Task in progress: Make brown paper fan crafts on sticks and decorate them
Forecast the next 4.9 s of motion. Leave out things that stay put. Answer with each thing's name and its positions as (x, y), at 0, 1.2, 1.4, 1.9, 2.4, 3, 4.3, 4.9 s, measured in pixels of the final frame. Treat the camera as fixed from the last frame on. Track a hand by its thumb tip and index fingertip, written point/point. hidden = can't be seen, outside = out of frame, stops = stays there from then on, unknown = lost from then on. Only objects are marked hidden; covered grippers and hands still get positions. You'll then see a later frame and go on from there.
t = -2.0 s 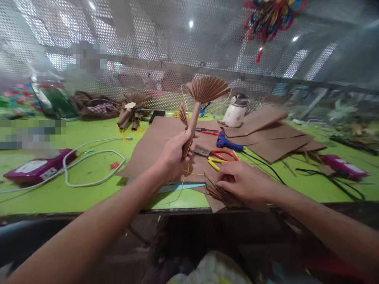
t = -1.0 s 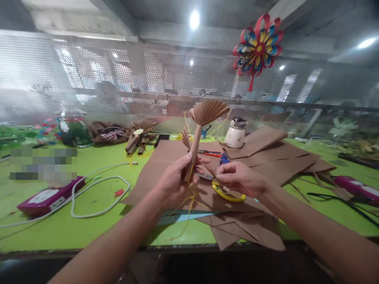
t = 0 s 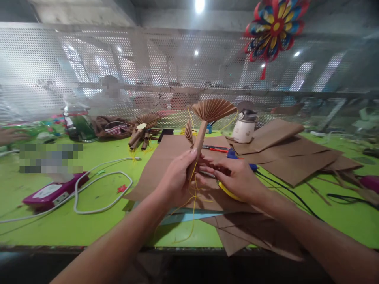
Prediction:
brown paper fan on stick with yellow string: (201, 136) (216, 144) (215, 143) (206, 139) (204, 139) (220, 146) stops
small pleated brown paper fan piece: (207, 164) (219, 157) (218, 157) (225, 157) (231, 152) (229, 149) (230, 147) (231, 146)
left hand: (199, 151)/(206, 154) (206, 160)/(214, 163) (206, 160)/(215, 162) (200, 155)/(208, 157) (200, 156)/(208, 160) (209, 163)/(215, 171) (211, 163)/(220, 172) (211, 164)/(219, 174)
right hand: (214, 172)/(212, 171) (221, 161)/(216, 157) (219, 163)/(214, 157) (224, 164)/(222, 161) (228, 159)/(227, 154) (229, 153)/(228, 156) (227, 152)/(226, 156) (227, 152)/(226, 153)

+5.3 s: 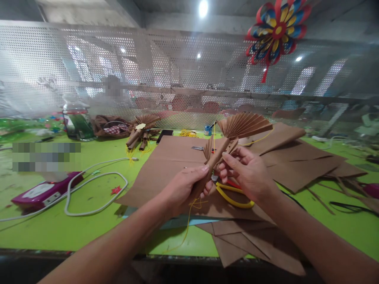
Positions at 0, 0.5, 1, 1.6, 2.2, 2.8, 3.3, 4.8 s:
brown paper fan on stick with yellow string: (220, 151) (219, 150) (219, 149) (218, 149) (217, 149) (217, 149) (217, 148) (204, 141)
small pleated brown paper fan piece: (231, 148) (233, 148) (233, 149) (234, 149) (234, 150) (235, 150) (234, 151) (212, 142)
left hand: (209, 168)/(216, 178) (209, 168)/(217, 178) (209, 167)/(219, 176) (208, 166)/(219, 174) (208, 166)/(219, 173) (208, 165)/(219, 173) (208, 165)/(217, 174) (199, 158)/(209, 162)
right hand: (226, 156)/(224, 157) (225, 156)/(224, 155) (225, 158)/(223, 155) (225, 158)/(223, 155) (225, 157)/(223, 156) (225, 158)/(224, 157) (224, 157)/(223, 157) (210, 172)/(208, 174)

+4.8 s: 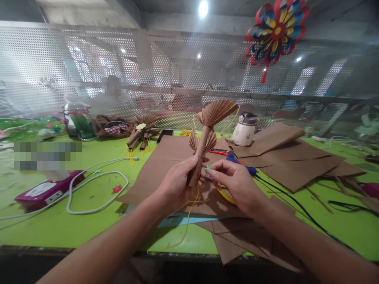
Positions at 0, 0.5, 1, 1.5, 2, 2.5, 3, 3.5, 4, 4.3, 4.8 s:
brown paper fan on stick with yellow string: (203, 140) (191, 135) (189, 137) (204, 140) (200, 132) (205, 133) (216, 142) (225, 144) (224, 143) (225, 146) (227, 149)
small pleated brown paper fan piece: (211, 141) (199, 133) (196, 135) (210, 140) (208, 132) (214, 136) (224, 146) (232, 149) (230, 149) (227, 152) (228, 156)
left hand: (198, 157)/(209, 161) (188, 151)/(200, 153) (186, 151)/(196, 152) (197, 157)/(209, 162) (193, 153)/(206, 153) (198, 155)/(208, 162) (208, 161)/(211, 171) (210, 165)/(216, 175) (212, 167)/(216, 177) (217, 170)/(217, 179) (217, 171)/(216, 183)
right hand: (209, 171)/(207, 173) (212, 168)/(215, 171) (213, 163)/(213, 162) (209, 167)/(211, 169) (226, 158)/(227, 164) (222, 155)/(218, 154) (218, 161)/(218, 160) (219, 169)/(216, 169) (218, 171)/(212, 165) (214, 172)/(211, 169) (219, 173)/(218, 174)

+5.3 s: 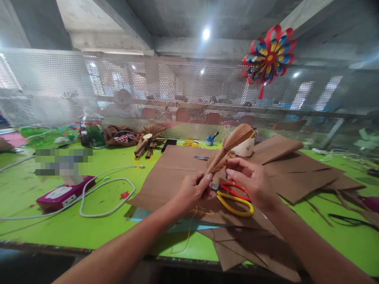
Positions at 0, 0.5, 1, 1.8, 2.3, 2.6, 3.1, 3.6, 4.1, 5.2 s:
brown paper fan on stick with yellow string: (220, 156) (222, 158) (221, 160) (220, 160) (217, 155) (209, 151) (201, 145) (205, 145) (207, 145) (212, 150)
small pleated brown paper fan piece: (222, 163) (222, 165) (222, 167) (220, 167) (217, 161) (209, 155) (201, 149) (205, 149) (207, 148) (212, 156)
left hand: (214, 176)/(211, 189) (213, 178)/(209, 189) (211, 179)/(209, 185) (209, 177)/(207, 188) (207, 172)/(204, 187) (203, 168)/(203, 179) (197, 161)/(199, 169) (200, 162)/(202, 170) (201, 163)/(203, 170) (204, 169)/(203, 182)
right hand: (226, 170)/(223, 166) (226, 167)/(226, 167) (228, 165)/(230, 165) (226, 168)/(225, 163) (227, 167)/(226, 168) (223, 169)/(221, 166) (222, 183)/(218, 167) (227, 172)/(224, 165) (232, 161)/(227, 167) (215, 184)/(213, 186)

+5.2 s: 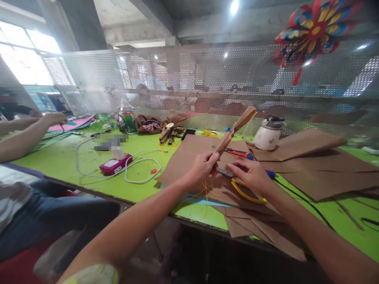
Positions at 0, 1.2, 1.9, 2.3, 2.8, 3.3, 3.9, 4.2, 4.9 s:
brown paper fan on stick with yellow string: (229, 138) (226, 141) (229, 144) (231, 142) (230, 141) (228, 144) (231, 144) (229, 142) (220, 142)
right hand: (229, 168)/(227, 170) (220, 157)/(217, 159) (223, 159)/(222, 164) (224, 159)/(221, 162) (223, 159)/(220, 161) (224, 160)/(221, 164) (223, 158)/(223, 165) (222, 157)/(221, 164) (221, 158)/(218, 162)

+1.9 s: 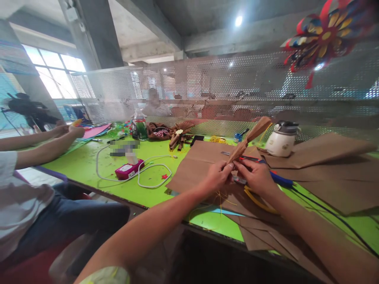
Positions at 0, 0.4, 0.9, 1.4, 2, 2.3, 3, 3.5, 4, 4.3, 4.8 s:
brown paper fan on stick with yellow string: (241, 148) (243, 146) (242, 146) (241, 149) (243, 148) (241, 147) (232, 146) (214, 143) (207, 153) (203, 159) (203, 159)
small pleated brown paper fan piece: (241, 152) (242, 151) (242, 150) (241, 152) (243, 152) (241, 151) (233, 149) (215, 143) (210, 156) (208, 163) (208, 163)
left hand: (233, 165)/(233, 175) (234, 165)/(236, 172) (233, 164)/(233, 173) (235, 165)/(235, 173) (235, 165)/(235, 174) (234, 166)/(233, 174) (230, 162)/(229, 170) (213, 155)/(212, 161) unknown
right hand: (235, 163)/(234, 169) (237, 164)/(233, 167) (235, 163)/(232, 166) (236, 165)/(233, 169) (235, 163)/(235, 170) (234, 162)/(233, 169) (233, 163)/(230, 167) (232, 169)/(233, 178) (231, 172)/(232, 180) (228, 175)/(227, 183) (226, 181)/(223, 187)

